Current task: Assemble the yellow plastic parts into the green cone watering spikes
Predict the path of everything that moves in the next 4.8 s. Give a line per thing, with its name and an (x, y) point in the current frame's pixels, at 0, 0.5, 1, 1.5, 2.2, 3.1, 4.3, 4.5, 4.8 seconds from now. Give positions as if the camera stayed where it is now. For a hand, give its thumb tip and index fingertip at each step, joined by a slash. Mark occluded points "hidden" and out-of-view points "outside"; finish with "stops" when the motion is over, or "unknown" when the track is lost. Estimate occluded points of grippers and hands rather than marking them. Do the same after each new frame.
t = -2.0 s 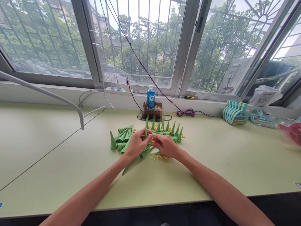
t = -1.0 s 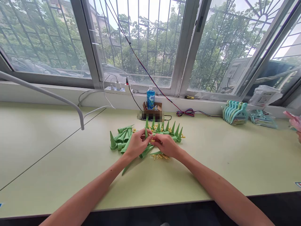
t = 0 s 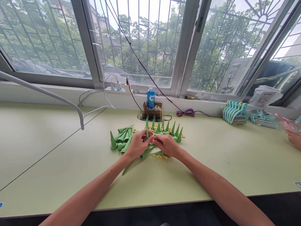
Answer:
small yellow plastic valve: (153, 139) (153, 140) (153, 140) (153, 140) (153, 141) (152, 141) (150, 145) stops
right hand: (152, 142)/(155, 145) (152, 143)/(154, 145) (152, 143)/(156, 146) (153, 142)/(157, 147) (153, 143)/(155, 145) (152, 143)/(156, 146) (149, 147)/(155, 151) stops

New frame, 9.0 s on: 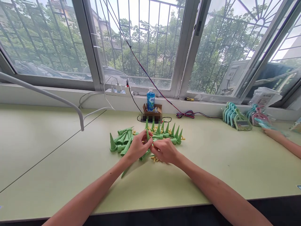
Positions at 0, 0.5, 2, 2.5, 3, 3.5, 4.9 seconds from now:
green cone watering spike: (148, 136) (150, 139) (137, 134) (137, 130) (136, 129) (135, 125) (141, 126)
left hand: (153, 138)/(152, 138) (152, 133)/(152, 138) (145, 129)/(144, 134) (143, 128)/(143, 132) (143, 127)/(143, 132) (139, 123)/(139, 128) (143, 136)/(143, 138)
right hand: (151, 146)/(158, 153) (146, 149)/(158, 153) (148, 150)/(157, 156) (146, 150)/(156, 157) (146, 150)/(155, 157) (144, 151)/(154, 157) (151, 142)/(157, 151)

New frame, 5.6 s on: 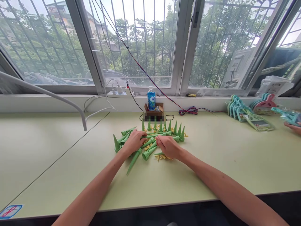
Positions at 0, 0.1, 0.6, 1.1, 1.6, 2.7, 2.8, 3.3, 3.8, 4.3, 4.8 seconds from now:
green cone watering spike: hidden hidden (148, 131) (141, 134) (143, 135) hidden hidden hidden (146, 131) stops
small yellow plastic valve: hidden hidden hidden hidden hidden hidden hidden (160, 140) (156, 135) stops
left hand: (146, 139)/(148, 138) (146, 139)/(148, 138) (146, 135)/(148, 132) (148, 131)/(145, 134) (151, 132)/(147, 136) (152, 132)/(149, 137) (152, 133)/(149, 137) (152, 133)/(149, 137) (153, 133)/(148, 138) (154, 135)/(151, 138) (155, 135)/(150, 139)
right hand: (157, 139)/(161, 145) (157, 139)/(160, 145) (159, 138)/(159, 143) (159, 136)/(159, 137) (161, 146)/(164, 145) (164, 148)/(167, 150) (164, 148)/(168, 151) (161, 142)/(163, 144) (159, 137)/(157, 138) stops

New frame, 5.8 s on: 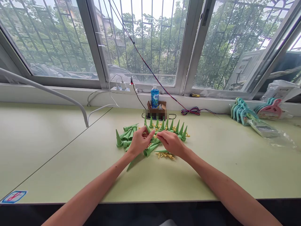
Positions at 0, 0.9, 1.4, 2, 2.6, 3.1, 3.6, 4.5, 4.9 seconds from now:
green cone watering spike: (149, 131) (151, 131) (152, 132) (155, 132) (156, 139) (158, 133) (154, 133) (157, 128) (157, 130)
small yellow plastic valve: (156, 135) (156, 136) (157, 136) (162, 131) (160, 132) (162, 129) (160, 133) (161, 132) (162, 132)
left hand: (156, 132)/(150, 136) (156, 134)/(150, 138) (156, 133)/(151, 139) (153, 127)/(153, 131) (157, 133)/(155, 132) (156, 131)/(154, 126) (152, 126)/(157, 134) (158, 135)/(155, 124) (152, 127)/(154, 132)
right hand: (159, 137)/(156, 139) (157, 138)/(161, 143) (158, 137)/(164, 144) (162, 131)/(163, 136) (162, 133)/(164, 139) (163, 131)/(166, 138) (162, 134)/(162, 137) (161, 132)/(166, 141) (163, 131)/(164, 136)

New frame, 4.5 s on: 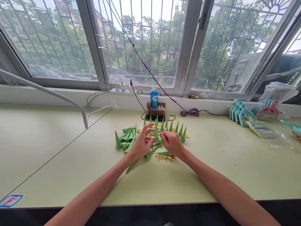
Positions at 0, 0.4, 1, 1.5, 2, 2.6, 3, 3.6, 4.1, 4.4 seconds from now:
green cone watering spike: (156, 130) (156, 132) (157, 139) (158, 135) (154, 135) (157, 136) (158, 133) (157, 135) (158, 138) (158, 132)
left hand: (157, 137)/(155, 125) (152, 128)/(153, 133) (158, 137)/(155, 133) (152, 130)/(152, 138) (153, 129)/(155, 150) (156, 133)/(158, 141) (158, 138)/(158, 132) (157, 133)/(158, 134) (159, 138)/(156, 131) (152, 128)/(154, 130)

